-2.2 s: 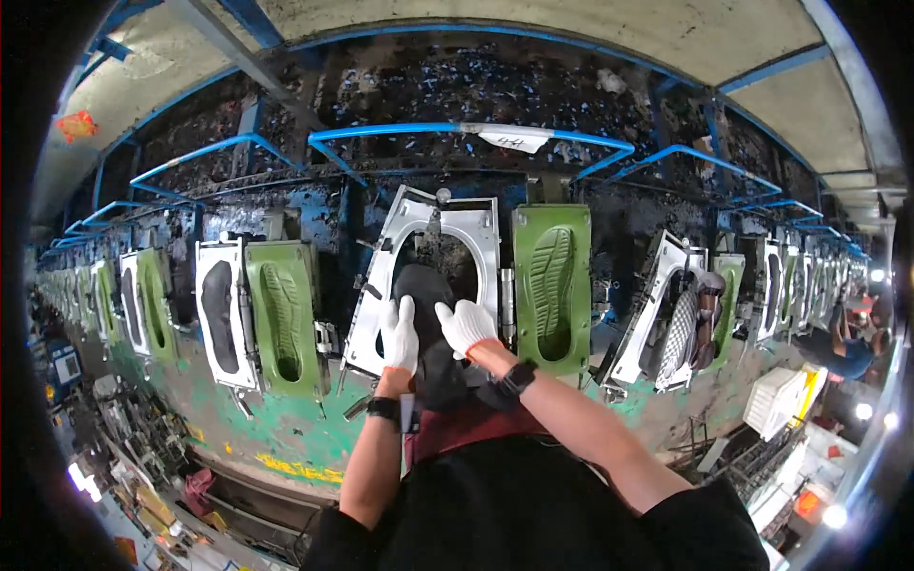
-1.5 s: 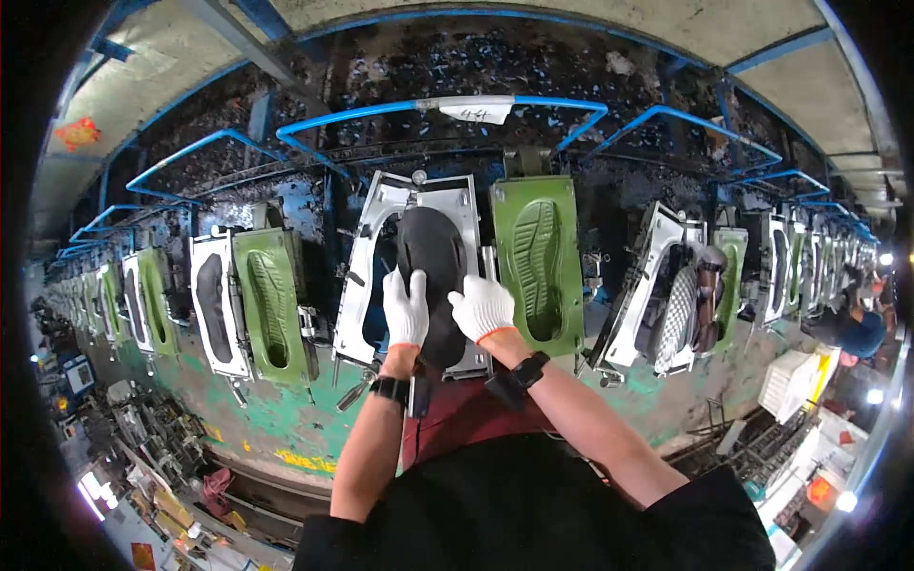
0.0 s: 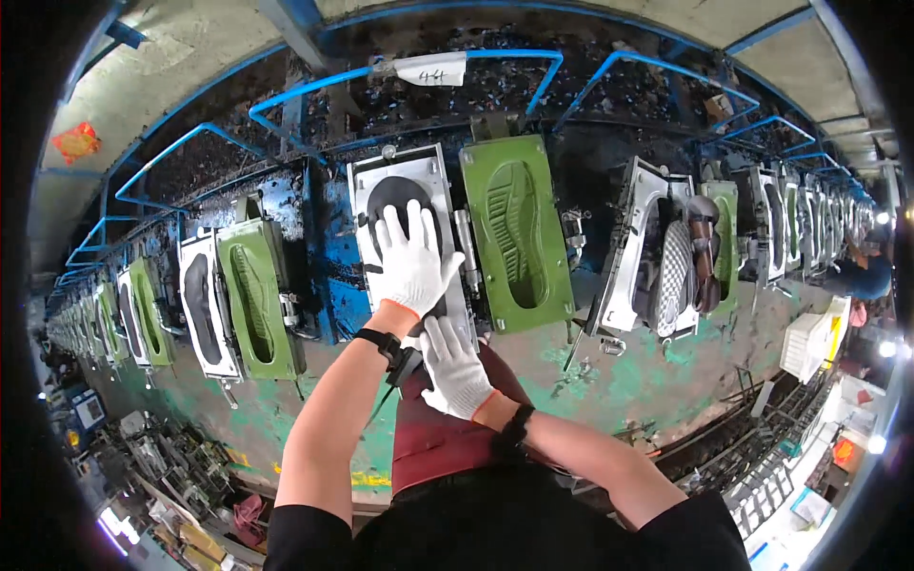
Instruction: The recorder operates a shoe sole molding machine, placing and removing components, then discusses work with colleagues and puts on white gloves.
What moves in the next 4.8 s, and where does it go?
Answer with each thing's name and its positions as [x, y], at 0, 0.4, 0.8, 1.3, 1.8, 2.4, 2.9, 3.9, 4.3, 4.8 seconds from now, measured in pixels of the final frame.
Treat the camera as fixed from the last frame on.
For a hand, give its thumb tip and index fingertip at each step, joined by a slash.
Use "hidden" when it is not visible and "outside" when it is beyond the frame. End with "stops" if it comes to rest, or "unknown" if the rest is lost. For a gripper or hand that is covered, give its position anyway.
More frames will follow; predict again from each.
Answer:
dark brown sandal upper: [703, 254] [703, 254] [703, 254] [703, 254] [705, 241] [654, 266] [673, 282] [658, 259] [689, 258] [687, 257]
quilted silver shoe last: [671, 276] [671, 276] [671, 276] [671, 276] [666, 255] hidden hidden hidden hidden hidden
hinged silver mold frame: [410, 254] [412, 249] [408, 253] [427, 245] stops
hinged silver mold frame: [646, 250] [646, 250] [646, 250] [646, 250] [646, 250] [646, 250] [646, 250] [655, 252] [664, 257] [669, 257]
left hand: [450, 249]/[421, 209] [439, 216]/[421, 194] [355, 272]/[378, 296] [658, 313]/[664, 302] [700, 308]/[704, 294] [645, 317]/[636, 291] [649, 253]/[640, 247] [641, 316]/[623, 276] [651, 350]/[630, 309] [677, 263]/[681, 244]
right hand: [427, 389]/[431, 340] [463, 378]/[461, 374] [456, 376]/[446, 371] [679, 316]/[676, 317] [706, 286]/[709, 290] [643, 322]/[637, 317] [662, 275]/[668, 276] [635, 257]/[627, 253] [673, 275]/[671, 256] [677, 311]/[673, 293]

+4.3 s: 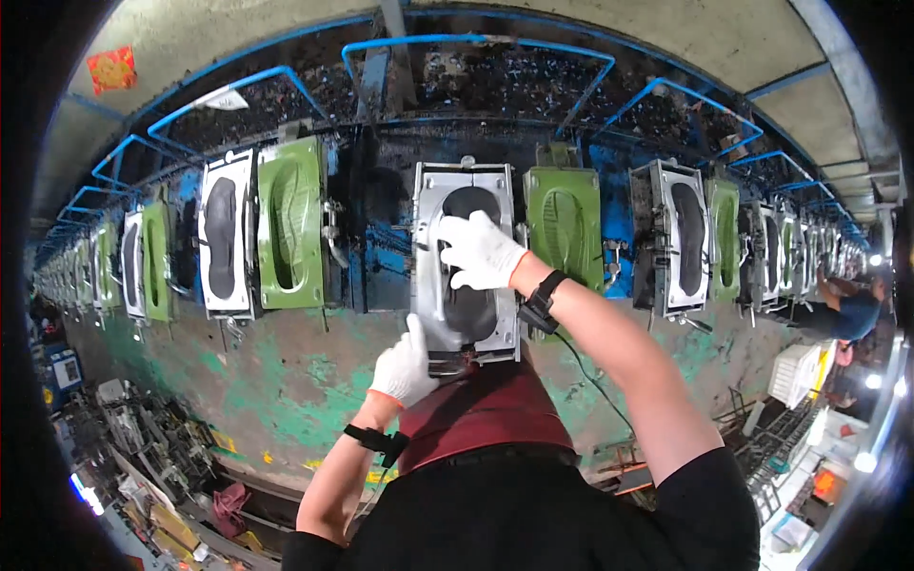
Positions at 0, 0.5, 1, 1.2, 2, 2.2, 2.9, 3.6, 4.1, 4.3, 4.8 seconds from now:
dark brown sandal upper: [470, 264] [466, 263] [463, 255] [466, 252] [467, 253] [465, 253] [782, 264] [782, 264] [782, 264] [782, 264] hidden
hinged silver mold frame: [466, 264] [466, 264] [467, 255] [470, 252] [467, 253] [462, 265] [456, 265] [779, 266] [779, 266] [779, 266] hidden
left hand: [440, 369]/[408, 317] [452, 268]/[451, 245] [483, 250]/[477, 210] [501, 266]/[482, 218] [509, 264]/[489, 222] [514, 263]/[488, 219] [382, 284]/[380, 289] [646, 319]/[643, 318] [748, 363]/[743, 363] [764, 362]/[759, 365] [808, 351]/[804, 352]
right hand: [456, 284]/[452, 261] [473, 330]/[469, 308] [453, 377]/[467, 320] [455, 379]/[466, 326] [453, 387]/[465, 339] [460, 398]/[476, 394] [475, 397]/[467, 386] [690, 384]/[686, 384] [736, 385]/[727, 386] [719, 408]/[716, 411] [758, 395]/[755, 396]

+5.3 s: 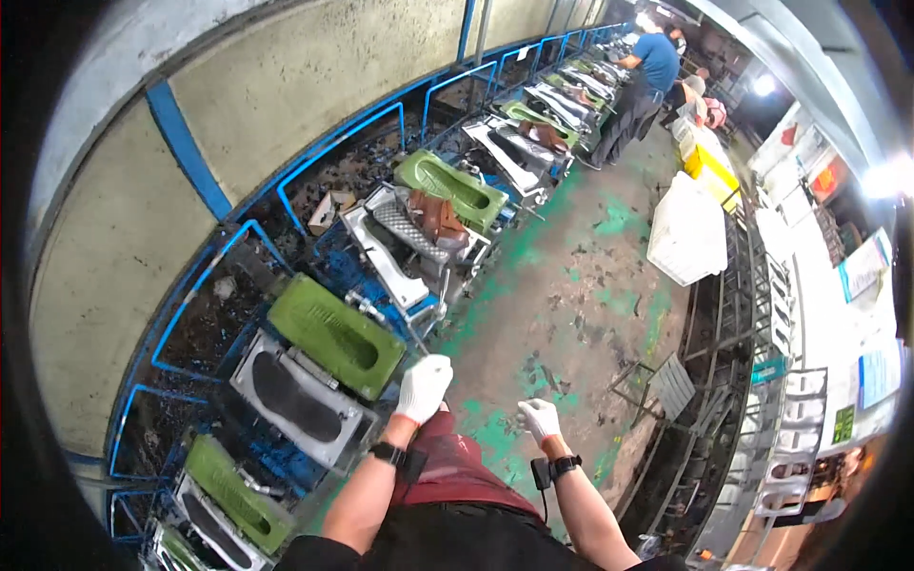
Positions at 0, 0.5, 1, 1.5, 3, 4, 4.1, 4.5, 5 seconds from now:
brown sandal upper with dark insole: [436, 217] [435, 205] [423, 160] [386, 179] [408, 223] [405, 201] stops
quilted silver shoe last: [407, 233] [407, 233] [411, 235] [422, 246] hidden hidden hidden hidden hidden
hinged silver mold frame: [400, 250] [400, 250] [400, 250] [400, 250] [400, 250] [409, 214] [409, 215] [405, 228] [414, 229]
left hand: [446, 373]/[447, 369] [459, 243]/[459, 237] [417, 227]/[405, 234] [429, 243]/[412, 244] [424, 255]/[414, 259] [412, 189]/[391, 180] [414, 192]/[393, 181] [428, 194]/[392, 188] [345, 253]/[363, 253]
right hand: [519, 407]/[517, 410] [469, 243]/[476, 232] [430, 192]/[445, 194] [404, 219]/[410, 220] [399, 233]/[393, 235] [475, 271]/[447, 237] [480, 270]/[447, 239] [491, 278]/[477, 266] [507, 266]/[492, 270]

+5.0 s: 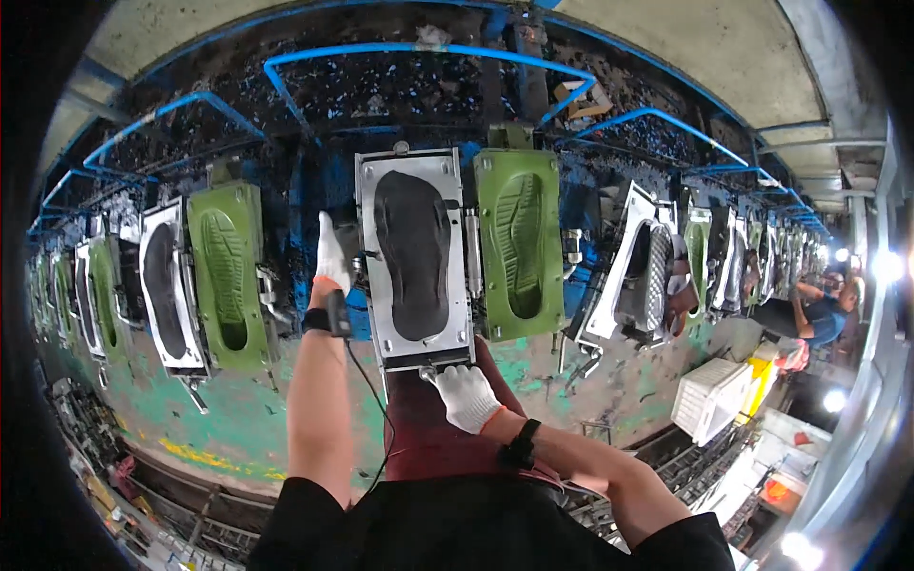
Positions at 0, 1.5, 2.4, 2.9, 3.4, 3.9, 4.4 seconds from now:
brown sandal upper with dark insole: [681, 285] [706, 244] [631, 292] [660, 275] [659, 269] [672, 273] [678, 269]
hinged silver mold frame: [416, 260] [466, 250] stops
hinged silver mold frame: [631, 267] [631, 267] [631, 267] [631, 267] [631, 267] [619, 267] [663, 274]
left hand: [324, 213]/[355, 218] [662, 266]/[646, 240] [623, 313]/[606, 306] [646, 245]/[637, 239] [643, 299]/[635, 285] [597, 361]/[577, 316] [676, 276]/[675, 255]
right hand: [448, 394]/[436, 378] [700, 276]/[703, 285] [641, 351]/[635, 346] [662, 274]/[664, 277] [664, 286]/[663, 279] [661, 299]/[661, 283] [645, 336]/[662, 293]

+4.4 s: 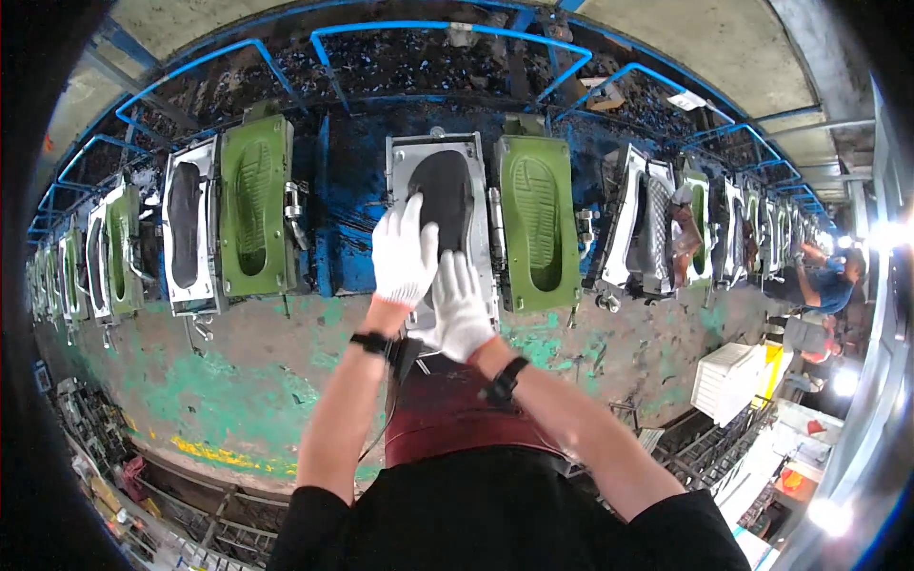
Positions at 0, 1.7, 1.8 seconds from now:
left hand: [435, 230]/[422, 201] [456, 257]/[446, 243] [484, 259]/[477, 241]
right hand: [421, 316]/[444, 258] [528, 346]/[532, 336] [543, 333]/[547, 326]

